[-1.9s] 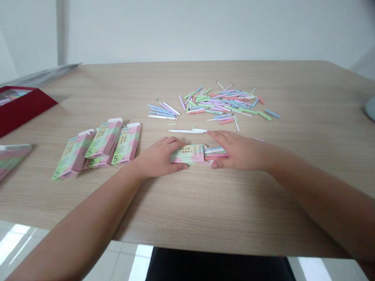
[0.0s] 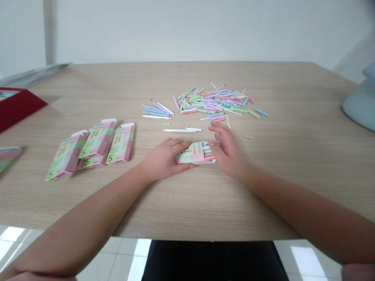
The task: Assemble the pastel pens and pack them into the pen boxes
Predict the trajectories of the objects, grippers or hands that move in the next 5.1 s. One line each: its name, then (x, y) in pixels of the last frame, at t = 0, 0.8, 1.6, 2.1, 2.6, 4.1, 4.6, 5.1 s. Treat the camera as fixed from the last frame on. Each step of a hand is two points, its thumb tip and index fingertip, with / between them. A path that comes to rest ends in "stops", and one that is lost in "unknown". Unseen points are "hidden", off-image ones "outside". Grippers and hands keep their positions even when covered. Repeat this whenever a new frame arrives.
pink and green pen box: (190, 153) (187, 148) (186, 153) (187, 154) (188, 157) (187, 160) (189, 161) (187, 157)
bunch of pastel pens: (208, 151) (206, 144) (205, 152) (205, 153) (206, 156) (208, 159) (206, 163) (205, 164)
right hand: (212, 142)/(209, 127) (215, 139)/(213, 119) (209, 147)/(208, 147) (208, 150)/(208, 153) (209, 150)/(210, 153) (218, 155)/(219, 156) (208, 155)/(204, 157) (211, 166)/(207, 166)

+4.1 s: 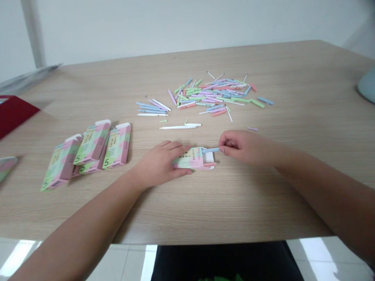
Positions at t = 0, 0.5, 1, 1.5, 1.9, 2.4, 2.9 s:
right hand: (221, 151)/(222, 151) (210, 151)/(206, 153) (214, 163)/(210, 164) (217, 161)/(214, 163) (215, 162)/(212, 163) (212, 160)/(207, 161) (211, 160)/(207, 162)

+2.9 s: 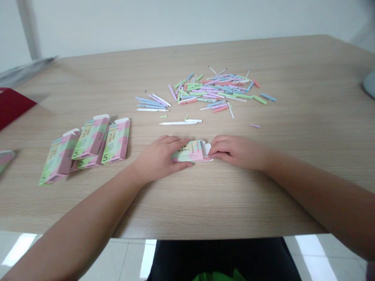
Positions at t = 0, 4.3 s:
pink and green pen box: (188, 151) outside
right hand: (211, 157)/(207, 159) (209, 149)/(206, 138)

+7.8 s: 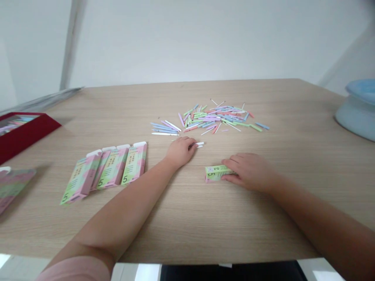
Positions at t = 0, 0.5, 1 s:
right hand: (223, 176)/(223, 166) (227, 173)/(235, 167) (222, 174)/(227, 169)

